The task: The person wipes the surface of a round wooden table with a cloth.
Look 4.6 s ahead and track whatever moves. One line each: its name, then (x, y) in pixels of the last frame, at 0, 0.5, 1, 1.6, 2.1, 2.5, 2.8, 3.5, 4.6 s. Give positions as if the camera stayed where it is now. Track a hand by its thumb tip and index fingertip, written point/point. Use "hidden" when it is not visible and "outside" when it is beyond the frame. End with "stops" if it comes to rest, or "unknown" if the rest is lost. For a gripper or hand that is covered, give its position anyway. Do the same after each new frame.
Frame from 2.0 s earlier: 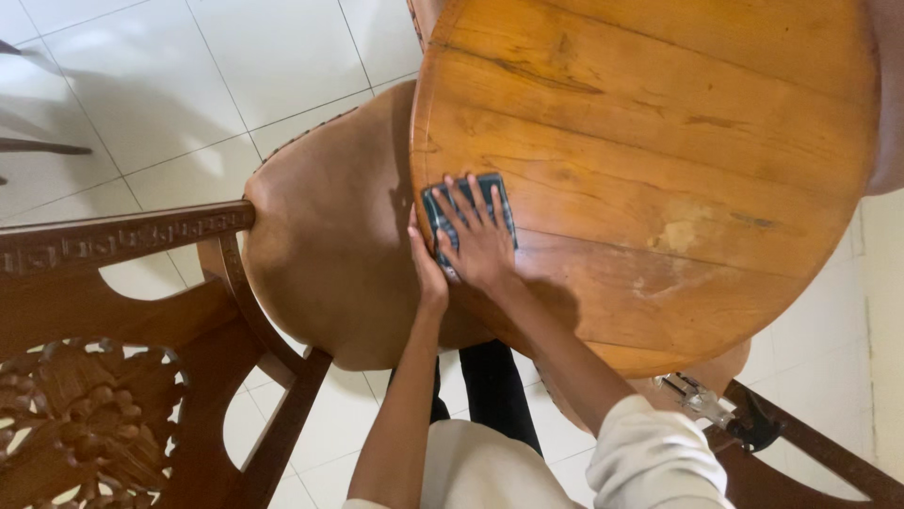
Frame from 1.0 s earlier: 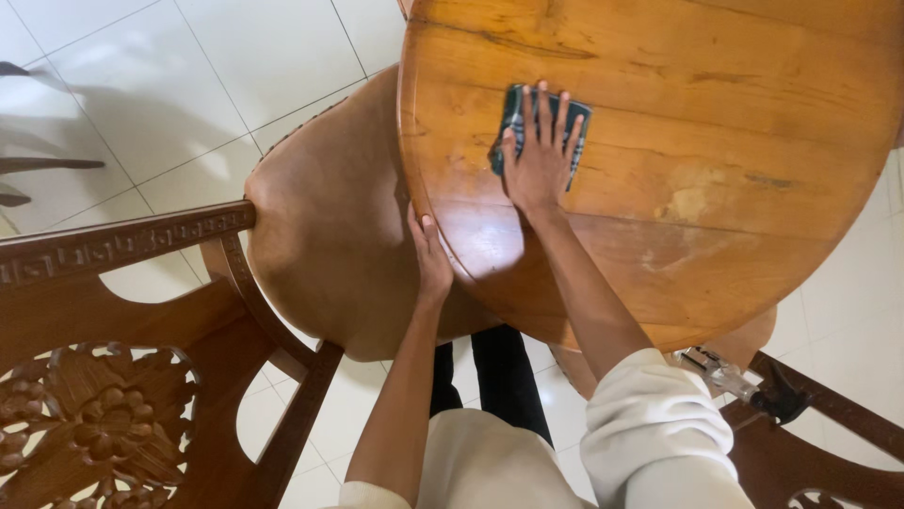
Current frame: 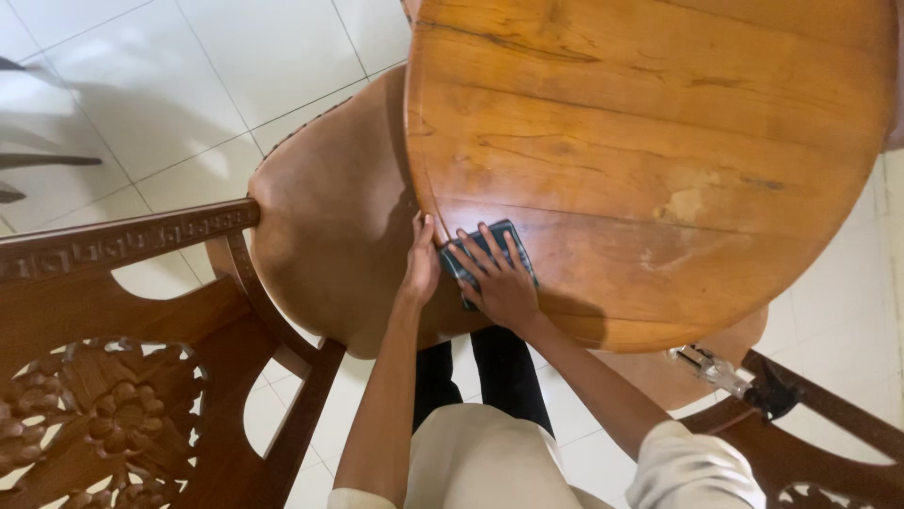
folded dark green plaid cloth: (489, 263) (440, 158) (476, 242) (570, 240) (521, 256) (529, 269) (511, 215) (545, 224) (503, 229)
left hand: (425, 218)/(433, 205) (398, 214)/(431, 196) (401, 210)/(419, 196) (420, 210)/(405, 197) (422, 207)/(404, 195) (424, 208)/(410, 195) (423, 207)/(406, 195) (419, 206)/(401, 195) (417, 212)/(397, 197)
right hand: (459, 282)/(452, 245) (407, 171)/(403, 126) (446, 252)/(448, 214) (546, 236)/(564, 203) (491, 260)/(503, 222) (500, 276)/(508, 239) (481, 224)/(486, 182) (516, 216)/(537, 182) (475, 222)/(496, 188)

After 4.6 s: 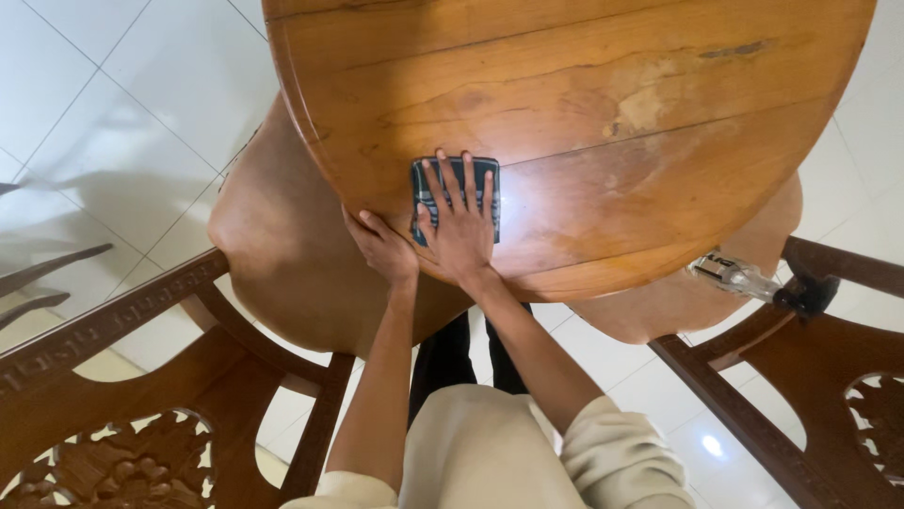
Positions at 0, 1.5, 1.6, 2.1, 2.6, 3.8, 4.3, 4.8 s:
folded dark green plaid cloth: (456, 201) (512, 156) (509, 127) (491, 57) (538, 183) (463, 99) (586, 165) (646, 209)
left hand: (363, 212)/(345, 202) (419, 194)/(394, 161) (420, 192)/(395, 160) (417, 188)/(393, 156) (418, 188)/(393, 154) (421, 185)/(394, 153) (419, 193)/(392, 158) (422, 193)/(394, 160)
right hand: (423, 203)/(435, 160) (480, 174)/(470, 128) (472, 143)/(466, 96) (444, 62)/(456, 7) (501, 195)/(509, 146) (419, 118)/(424, 64) (545, 177)/(555, 130) (619, 190)/(656, 166)

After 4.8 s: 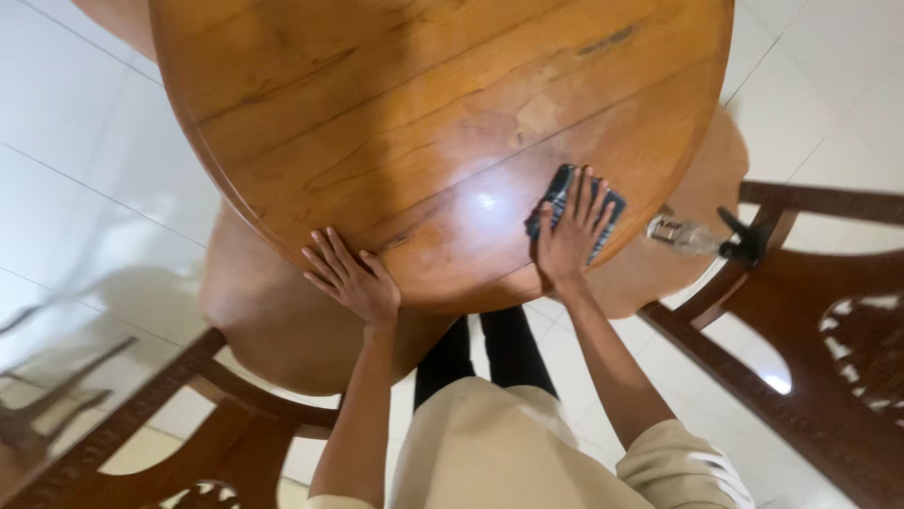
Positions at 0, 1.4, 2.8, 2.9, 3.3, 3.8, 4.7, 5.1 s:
folded dark green plaid cloth: (576, 215) (598, 140) (603, 169) (621, 141) (645, 116) (544, 187) (554, 197) (501, 262)
left hand: (363, 252)/(328, 231) (625, 160)/(626, 113) (628, 200)/(644, 157) (647, 170)/(661, 123) (671, 151)/(677, 97) (573, 211)/(572, 163) (583, 227)/(581, 182) (532, 289)/(535, 247)
right hand: (545, 204)/(577, 173) (659, 201)/(666, 190) stops

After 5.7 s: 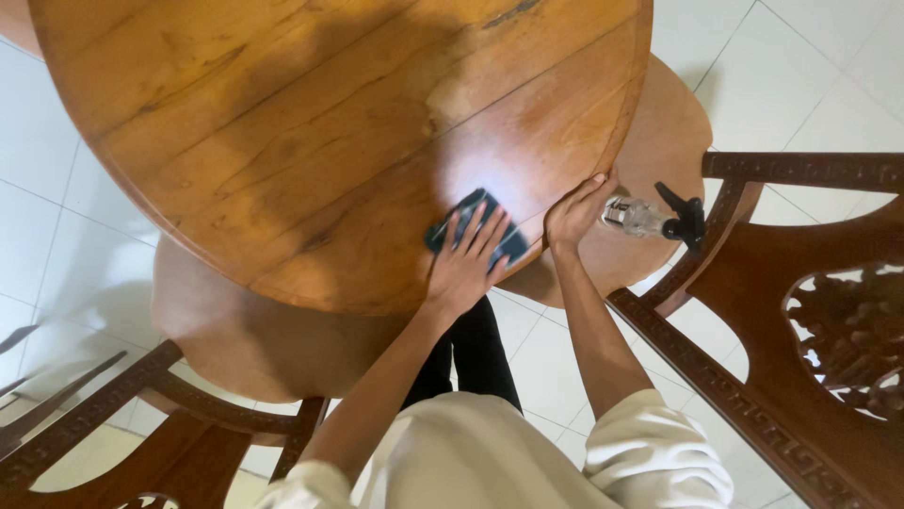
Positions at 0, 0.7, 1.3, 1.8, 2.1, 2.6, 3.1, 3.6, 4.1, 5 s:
folded dark green plaid cloth: (476, 236) (477, 216) (424, 144) (394, 193) (399, 259) (428, 262) (456, 137) (339, 275) (354, 269) (460, 253)
left hand: (506, 258)/(505, 215) (505, 238)/(509, 194) (455, 149)/(440, 102) (422, 195)/(406, 153) (427, 266)/(411, 228) (453, 272)/(438, 233) (489, 148)/(475, 102) (354, 270)/(326, 241) (362, 264)/(327, 237) (476, 279)/(480, 238)

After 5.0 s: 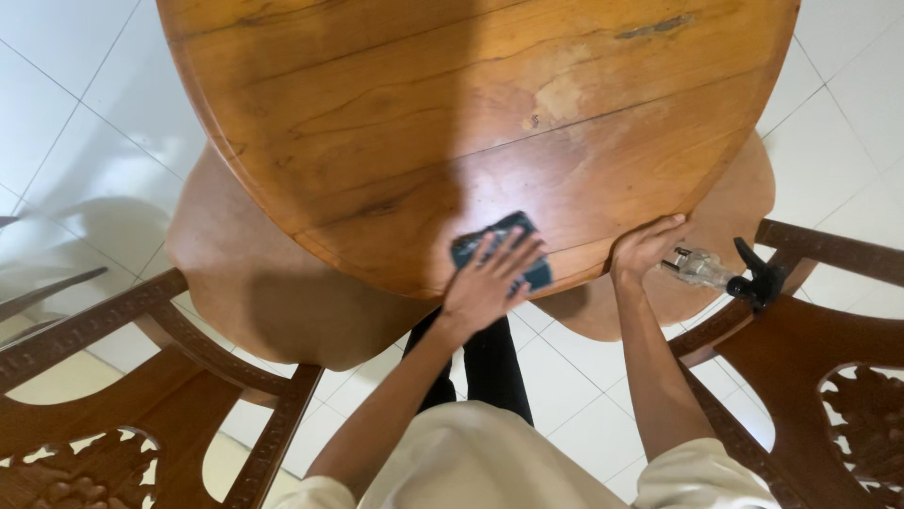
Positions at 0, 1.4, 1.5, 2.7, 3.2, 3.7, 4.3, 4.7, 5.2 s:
folded dark green plaid cloth: (501, 257) (500, 184) (500, 184) (494, 166) (433, 214) (479, 26) (471, 213) (554, 46) (387, 98)
left hand: (532, 289)/(546, 249) (249, 201)/(199, 196) (253, 204)/(230, 207) (255, 195)/(266, 193) (252, 194)/(262, 192) stops
right hand: (677, 217)/(682, 205) (673, 212)/(676, 205) (673, 214)/(678, 205) (433, 135)/(468, 99) (361, 215)/(346, 169) outside (407, 218)/(402, 171) (492, 9)/outside (296, 82)/(308, 32)

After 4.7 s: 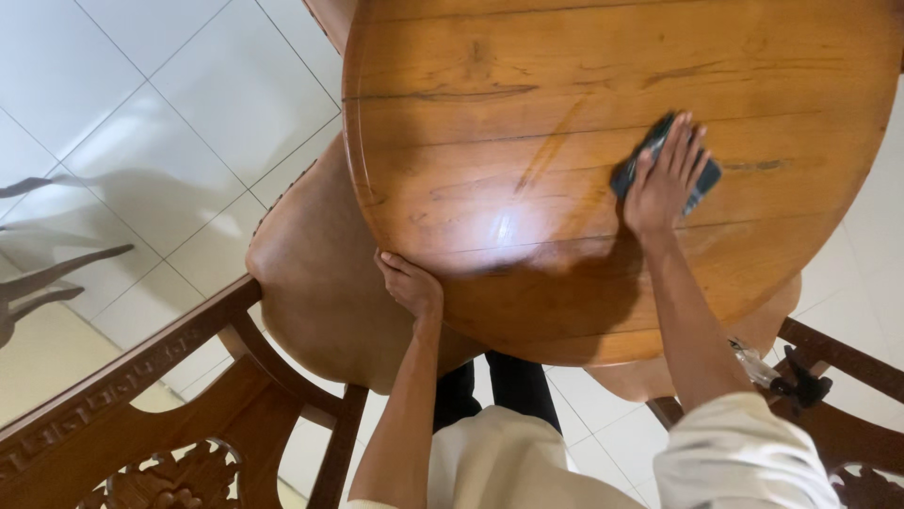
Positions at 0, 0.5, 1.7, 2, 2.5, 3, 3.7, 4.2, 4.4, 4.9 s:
folded dark green plaid cloth: (665, 170) (497, 171) (437, 208) (542, 194) (507, 171) (416, 173) (553, 198) (627, 202) (557, 205) (448, 244)
left hand: (384, 252)/(382, 245) (386, 250)/(383, 242) (386, 251)/(384, 240) (387, 253)/(384, 243) (388, 253)/(384, 243) (387, 249)/(384, 236) (386, 253)/(383, 241) (384, 252)/(385, 239) (383, 252)/(385, 237) (383, 248)/(396, 226)
right hand: (648, 153)/(681, 115) (452, 169)/(473, 126) (389, 234)/(382, 188) (489, 209)/(501, 162) (457, 177)/(472, 133) (360, 196)/(352, 152) (513, 210)/(524, 165) (602, 200)/(633, 163) (520, 211)/(547, 169) (408, 275)/(412, 231)

